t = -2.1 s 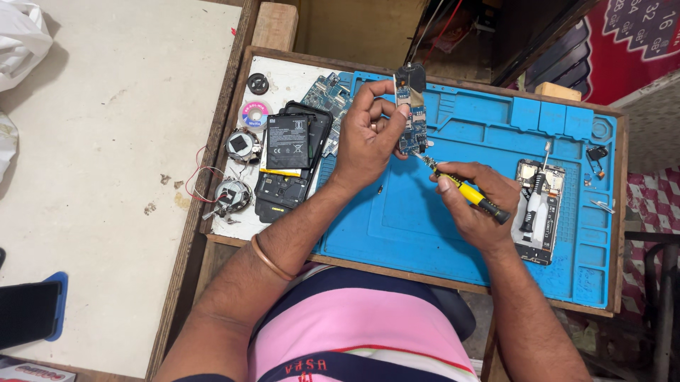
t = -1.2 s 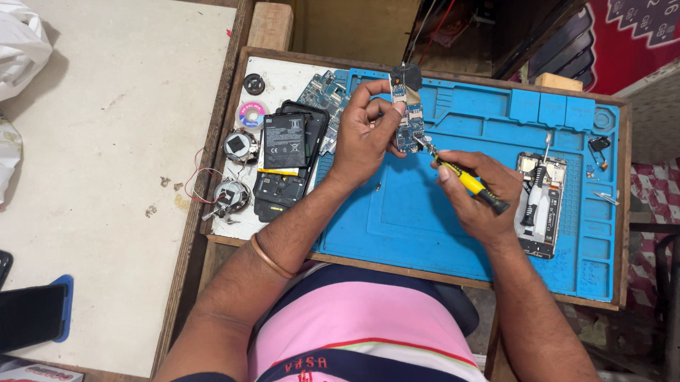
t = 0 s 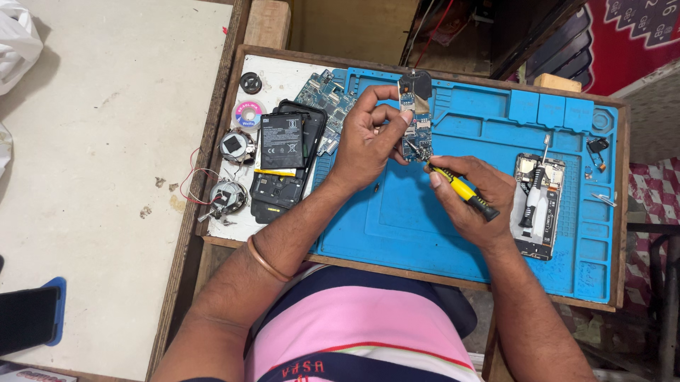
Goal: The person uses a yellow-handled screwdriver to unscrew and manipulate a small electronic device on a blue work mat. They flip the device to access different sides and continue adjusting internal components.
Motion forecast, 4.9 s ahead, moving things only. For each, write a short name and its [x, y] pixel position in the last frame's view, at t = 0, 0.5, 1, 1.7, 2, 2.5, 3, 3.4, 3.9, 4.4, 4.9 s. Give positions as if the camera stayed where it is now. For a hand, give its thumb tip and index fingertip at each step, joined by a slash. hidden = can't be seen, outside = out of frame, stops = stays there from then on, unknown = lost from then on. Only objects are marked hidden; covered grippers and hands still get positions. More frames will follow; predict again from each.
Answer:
yellow and black screwdriver: [458, 187] [473, 180] [482, 176] [472, 185] [487, 180] [484, 179] [482, 169] [465, 169] [466, 170] [464, 166] [466, 164]
left hand: [409, 116]/[405, 97] [409, 115]/[404, 96] [407, 115]/[404, 95] [405, 113]/[400, 91] [399, 109]/[395, 90] [402, 110]/[404, 93] [402, 110]/[404, 92] [409, 118]/[409, 93] [410, 122]/[409, 96] [415, 116]/[415, 89] [418, 119]/[418, 92]
right hand: [432, 176]/[433, 161] [450, 166]/[451, 153] [456, 162]/[456, 150] [446, 172]/[445, 164] [459, 165]/[459, 156] [461, 172]/[458, 161] [458, 157]/[452, 148] [441, 163]/[436, 158] [441, 164]/[437, 164] [439, 159]/[433, 159] [441, 157]/[434, 160]

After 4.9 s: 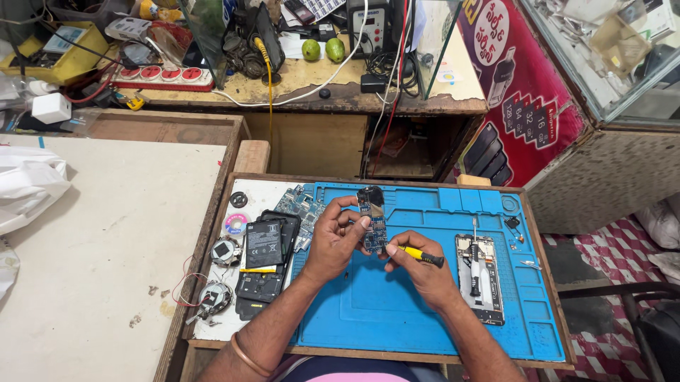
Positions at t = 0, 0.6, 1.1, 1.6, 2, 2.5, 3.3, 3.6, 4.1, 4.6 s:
blue phone circuit board with black end: [373, 220] [370, 218] [373, 218] [373, 219] [373, 220] [360, 210] [386, 239] [387, 241] [385, 249] [387, 256]
left hand: [366, 221]/[363, 202] [362, 219]/[360, 200] [365, 221]/[362, 201] [365, 221]/[362, 201] [365, 221]/[363, 202] [353, 209]/[350, 194] [381, 236]/[384, 223] [380, 236]/[383, 219] [380, 233]/[385, 233] [383, 241]/[381, 242]
right hand: [390, 247]/[386, 251] [391, 247]/[387, 248] [391, 247]/[386, 249] [390, 248]/[384, 249] [389, 247]/[384, 248] [393, 241]/[389, 241] [401, 239]/[394, 234] [402, 238]/[393, 239] [400, 240]/[390, 246] [398, 242]/[393, 249]

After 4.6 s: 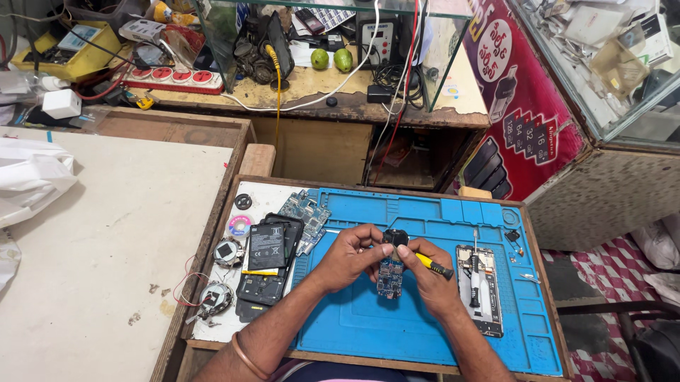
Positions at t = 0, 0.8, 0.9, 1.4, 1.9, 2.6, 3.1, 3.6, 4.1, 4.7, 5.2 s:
blue phone circuit board with black end: [391, 264] [391, 267] [391, 267] [394, 264] [391, 265] [367, 224] [371, 228] [368, 232] stops
left hand: [388, 249]/[386, 250] [388, 245]/[384, 252] [388, 245]/[386, 251] [393, 253]/[391, 253] [390, 253]/[389, 252] [360, 213]/[358, 215] [364, 219]/[364, 222] [363, 221]/[362, 227] [364, 223]/[365, 228] [363, 222]/[360, 229] [360, 219]/[356, 228]
right hand: [402, 251]/[397, 258] [399, 253]/[396, 261] [400, 252]/[396, 261] [401, 250]/[398, 256] [400, 251]/[395, 255] [411, 258]/[410, 242] [401, 259]/[400, 248] [412, 254]/[411, 245] [405, 259]/[404, 250] [407, 256]/[407, 243] [412, 259]/[410, 247]

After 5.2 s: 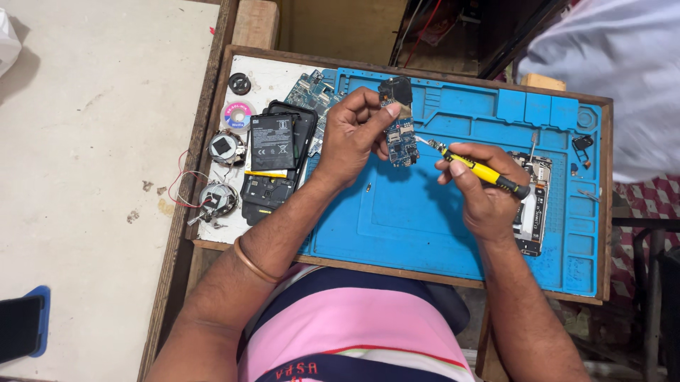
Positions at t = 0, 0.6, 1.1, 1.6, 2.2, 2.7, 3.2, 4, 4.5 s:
blue phone circuit board with black end: [399, 122] [402, 123] [409, 126] [401, 122] [403, 114] [412, 114] [398, 96] [408, 97] [413, 102]
yellow and black screwdriver: [480, 171] [481, 168] [479, 165] [466, 156] [484, 148] [473, 148] [478, 151] [502, 158] [501, 157]
left hand: [393, 105]/[386, 117] [397, 109]/[392, 118] [404, 105]/[402, 113] [395, 103]/[390, 105] [398, 95]/[400, 101] [405, 107]/[398, 100] [391, 99]/[384, 83] [401, 105]/[395, 83] [407, 113]/[403, 90]
right hand: [457, 163]/[456, 147] [459, 160]/[455, 154] [455, 159]/[449, 149] [448, 154]/[441, 146] [466, 141]/[457, 130] [452, 144]/[448, 127] [464, 143]/[457, 120] [498, 148]/[474, 141] [494, 143]/[476, 134]

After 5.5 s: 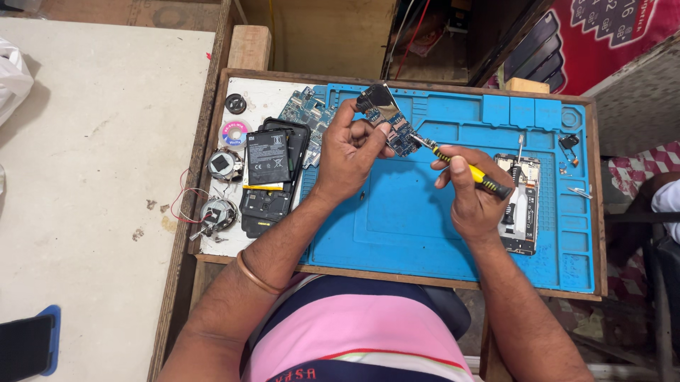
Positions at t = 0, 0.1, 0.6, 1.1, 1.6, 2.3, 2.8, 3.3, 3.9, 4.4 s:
blue phone circuit board with black end: [390, 120] [389, 119] [383, 117] [376, 112] [374, 113] [369, 112] [373, 113] [367, 113] [409, 170] [410, 183]
yellow and black screwdriver: [469, 171] [468, 171] [472, 170] [464, 169] [457, 186] [441, 181] [442, 182] [442, 183] [446, 158] [446, 162]
left hand: [385, 127]/[381, 106] [384, 126]/[380, 106] [379, 122]/[373, 106] [372, 117]/[365, 99] [364, 116]/[367, 107] [363, 114]/[359, 99] [366, 118]/[362, 100] [365, 111]/[357, 92] [396, 168]/[407, 150] [400, 162]/[404, 164]
right hand: [460, 160]/[446, 150] [457, 161]/[443, 152] [463, 158]/[449, 151] [457, 159]/[442, 154] [443, 178]/[436, 165] [424, 175]/[422, 159] [424, 172]/[420, 158] [426, 179]/[420, 168] [432, 155]/[422, 144] [430, 159]/[420, 150]

